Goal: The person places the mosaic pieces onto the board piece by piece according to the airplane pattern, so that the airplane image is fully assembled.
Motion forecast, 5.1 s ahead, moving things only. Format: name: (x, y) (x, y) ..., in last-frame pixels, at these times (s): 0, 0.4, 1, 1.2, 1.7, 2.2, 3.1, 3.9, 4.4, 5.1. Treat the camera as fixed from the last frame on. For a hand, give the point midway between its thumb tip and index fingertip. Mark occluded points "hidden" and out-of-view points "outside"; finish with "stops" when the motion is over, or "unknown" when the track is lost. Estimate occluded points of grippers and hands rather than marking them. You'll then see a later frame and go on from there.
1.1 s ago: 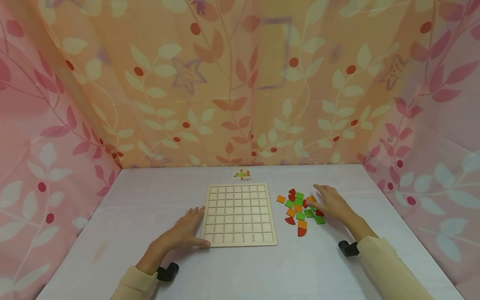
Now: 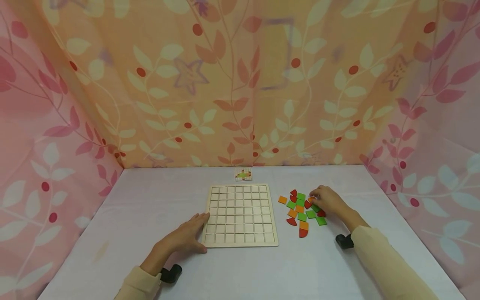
orange square mosaic tile: (313, 200) (313, 200) (313, 199) (313, 199) (313, 198) (308, 198) (298, 197) (285, 198) (277, 200) (268, 206)
right hand: (310, 201) (310, 203) (311, 203) (312, 204) (311, 200) (307, 198) (297, 198) (284, 200) (275, 201) (265, 208)

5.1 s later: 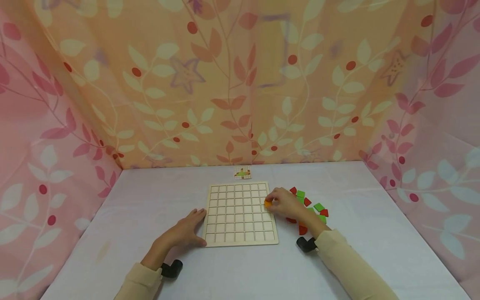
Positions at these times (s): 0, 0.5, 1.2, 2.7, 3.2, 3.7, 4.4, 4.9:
red quarter-circle mosaic tile: (293, 190) (293, 190) (293, 190) (294, 190) (293, 190) (307, 187) (313, 193) (312, 192)
right hand: (265, 207) (263, 211) (263, 211) (294, 193) (292, 191) (308, 191) (314, 195) (312, 195)

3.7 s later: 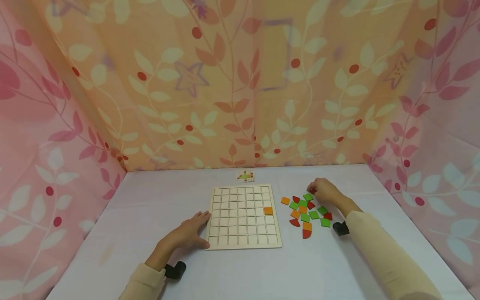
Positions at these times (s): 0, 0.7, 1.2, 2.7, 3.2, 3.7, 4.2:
red quarter-circle mosaic tile: (311, 190) (317, 196) (316, 196) (310, 193) (300, 192) (293, 191) (283, 193)
right hand: (311, 194) (318, 198) (315, 198) (309, 195) (299, 194) (290, 194) (283, 196)

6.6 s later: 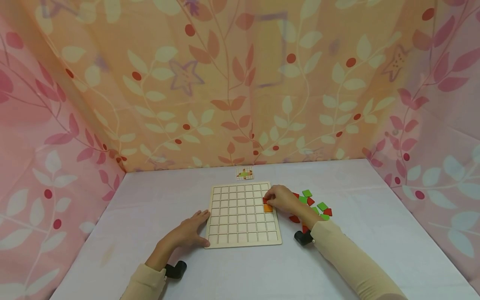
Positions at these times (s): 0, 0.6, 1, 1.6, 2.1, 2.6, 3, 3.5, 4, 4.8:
right hand: (265, 203) (263, 199) (269, 195) (286, 194) (299, 192) (303, 194) (317, 202) (328, 213) stops

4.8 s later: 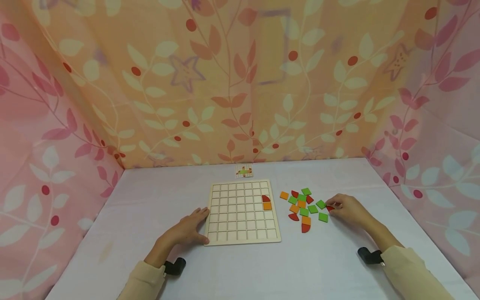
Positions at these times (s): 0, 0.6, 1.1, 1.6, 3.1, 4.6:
red quarter-circle mosaic tile: (330, 208) (333, 206) (337, 209) (339, 211) (332, 205) (296, 198)
right hand: (328, 210) (331, 209) (335, 213) (339, 215) (331, 209) (294, 200)

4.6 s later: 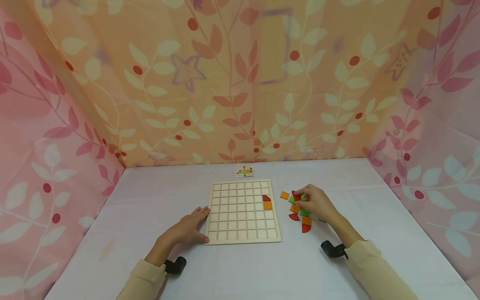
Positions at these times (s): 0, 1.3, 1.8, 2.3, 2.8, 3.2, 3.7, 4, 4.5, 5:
red quarter-circle mosaic tile: (297, 198) (271, 207) (268, 211) stops
right hand: (295, 200) (268, 211) (264, 215) (264, 216) (262, 217) (264, 217) (264, 216) (266, 210) (277, 200) (284, 196)

